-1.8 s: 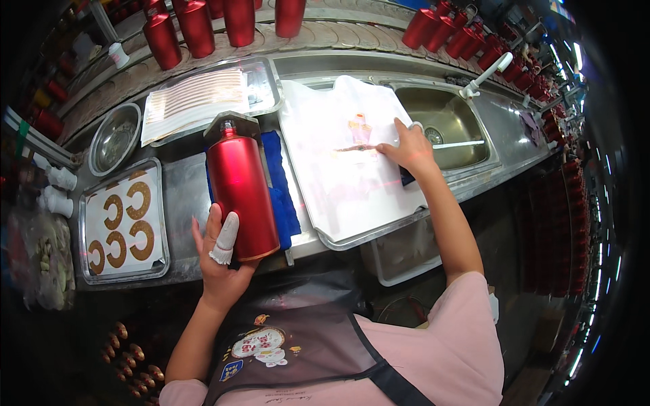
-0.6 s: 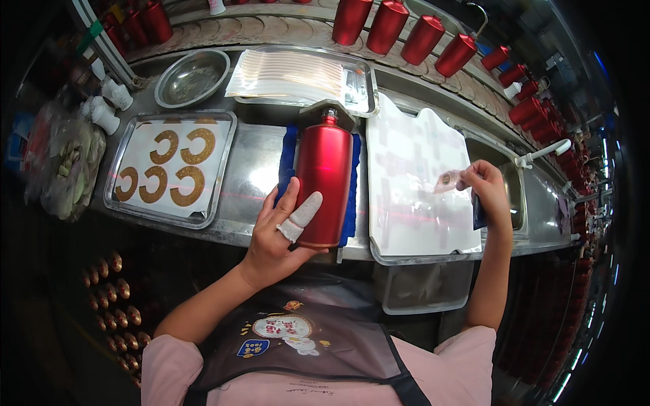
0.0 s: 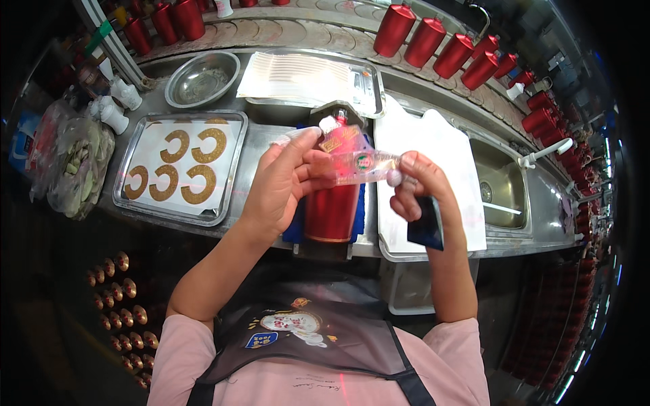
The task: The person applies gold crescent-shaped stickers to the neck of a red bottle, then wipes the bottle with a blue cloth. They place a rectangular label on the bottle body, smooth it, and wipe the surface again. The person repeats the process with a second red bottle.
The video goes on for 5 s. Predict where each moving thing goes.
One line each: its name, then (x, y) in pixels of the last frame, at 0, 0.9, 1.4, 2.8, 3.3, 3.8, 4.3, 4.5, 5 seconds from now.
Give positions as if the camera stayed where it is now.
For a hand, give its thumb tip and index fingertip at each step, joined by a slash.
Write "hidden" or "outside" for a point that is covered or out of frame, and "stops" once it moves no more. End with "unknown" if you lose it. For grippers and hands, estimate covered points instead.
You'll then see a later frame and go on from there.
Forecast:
clear label with gold lettering: (350, 160) (331, 187) (335, 187) (329, 182) stops
dark blue squeegee card: (426, 223) (386, 265) (388, 263) hidden hidden hidden hidden hidden hidden
left hand: (306, 129)/(321, 135) (312, 192)/(308, 140) (338, 214)/(342, 147) (333, 214)/(300, 138) (315, 215)/(286, 152) (315, 213)/(289, 153) (330, 220)/(303, 151) (329, 220)/(302, 152) (332, 219)/(295, 151)
right hand: (406, 158)/(403, 168) (363, 220)/(366, 220) (367, 217)/(369, 217) (343, 164)/(353, 157) (358, 199)/(366, 164) (347, 215)/(361, 158) (343, 235)/(344, 167) (346, 231)/(349, 159) (339, 202)/(336, 146)

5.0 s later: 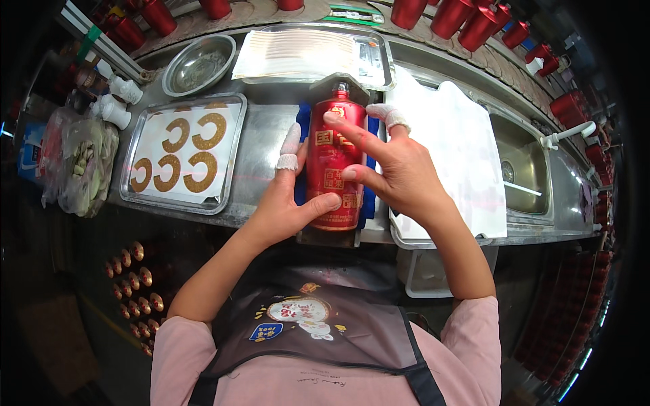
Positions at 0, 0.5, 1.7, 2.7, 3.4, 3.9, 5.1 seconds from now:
left hand: (337, 202)/(296, 130) (340, 207)/(301, 130) (337, 210)/(298, 132) (329, 206)/(293, 133) (339, 212)/(328, 138) unknown
right hand: (344, 183)/(338, 121) (339, 181)/(342, 128) (348, 216)/(363, 131) (346, 204)/(367, 122) (341, 180)/(346, 126) (340, 175)/(347, 121) (357, 185)/(360, 125)

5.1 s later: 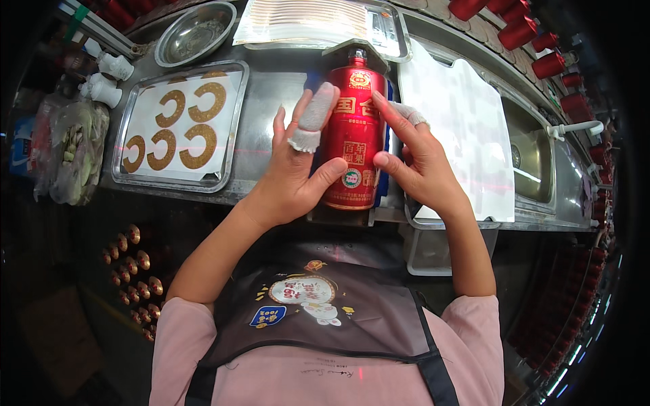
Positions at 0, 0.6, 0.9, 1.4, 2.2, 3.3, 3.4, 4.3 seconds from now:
dark blue squeegee card: hidden hidden hidden hidden (407, 215) (417, 174) (384, 192) (418, 90)
left hand: (347, 170)/(332, 98) (340, 188)/(313, 97) (340, 188)/(311, 94) (350, 185)/(341, 108) (335, 177)/(306, 98) (343, 199)/(309, 111) (344, 200)/(310, 112) (346, 177)/(308, 111)
right hand: (370, 161)/(374, 97) (363, 192)/(376, 107) (362, 194)/(374, 109) (359, 175)/(365, 105) (364, 182)/(385, 104) (412, 173)/(425, 143) (380, 180)/(389, 154) (403, 96)/(415, 82)

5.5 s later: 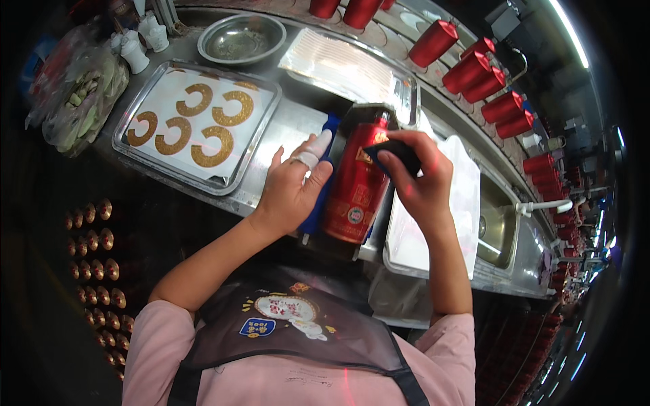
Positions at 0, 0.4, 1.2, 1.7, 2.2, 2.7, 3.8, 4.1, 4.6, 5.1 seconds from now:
clear label with gold lettering: (366, 181) (366, 181) (365, 177) (354, 174) (340, 169) (347, 172) (378, 185) (375, 188) stops
dark blue squeegee card: (393, 157) (335, 254) (371, 215) (356, 239) (359, 225) (387, 229) (389, 224) (324, 243) (372, 233) (357, 250)
left hand: (328, 167)/(328, 140) (294, 193)/(294, 160) (320, 238)/(335, 183) (341, 237)/(341, 165) (335, 239)/(329, 165) (335, 232)/(328, 155) (335, 243)/(351, 203) (322, 232)/(317, 181) (311, 246)/(300, 179) (343, 233)/(354, 173)
right hand: (393, 147)/(403, 133) (346, 252)/(340, 248) (361, 214)/(369, 199) (343, 242)/(358, 233) (358, 222)/(374, 220) (386, 211)/(395, 212) (381, 218)/(392, 219) (327, 237)/(332, 232) (354, 241)/(369, 233) (353, 251)/(364, 243)

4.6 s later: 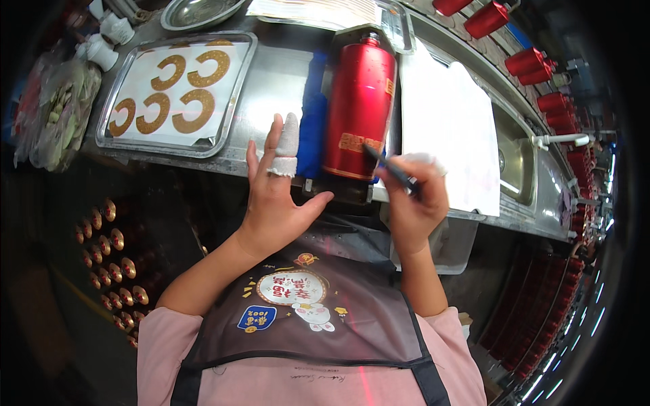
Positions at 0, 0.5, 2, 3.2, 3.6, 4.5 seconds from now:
red bottle: (360, 110) (361, 102) (353, 110) (359, 109) (361, 112) (143, 288)
clear label with gold lettering: (383, 115) (381, 113) (344, 107) (365, 106) (361, 109) hidden
dark blue squeegee card: (391, 170) (377, 194) (400, 121) (393, 126) (432, 120) (257, 222)
left hand: (323, 196)/(295, 120) (358, 176)/(357, 100) (342, 186)/(323, 96) (354, 95)/(353, 71) (334, 24)/(329, 35) (106, 261)/(102, 253)
right hand: (372, 182)/(388, 169) (372, 196)/(384, 183) (391, 132)/(402, 124) (397, 104)/(405, 107) (436, 114)/(448, 96) (272, 229)/(183, 178)

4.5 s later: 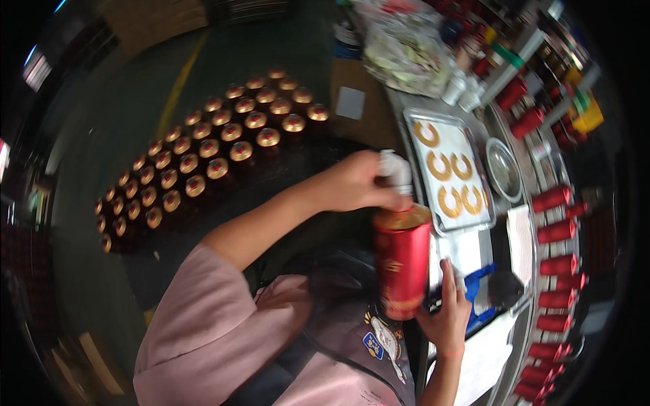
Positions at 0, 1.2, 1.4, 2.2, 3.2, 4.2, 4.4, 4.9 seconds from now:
red bottle: (402, 259) (133, 241) hidden hidden hidden hidden hidden hidden
dark blue squeegee card: (435, 300) (470, 310) (476, 311) (471, 340) (508, 287) hidden hidden (481, 312)
red bottle: hidden hidden hidden (538, 132) (504, 139) (512, 170) (500, 166) (494, 165)
left hand: (399, 214)/(399, 204) (140, 218)/(136, 229) (216, 150)/(211, 146) (555, 120)/(547, 98) (513, 108)/(517, 117) (535, 166)/(527, 154) (512, 181)/(509, 152) (502, 179)/(504, 156)
right hand: (423, 303)/(451, 262) (467, 263)/(486, 237) (480, 281)/(505, 256) (487, 328)/(495, 327) (513, 273)/(522, 267) (491, 294)/(497, 288) (485, 288)/(492, 287) (483, 290)/(489, 290)

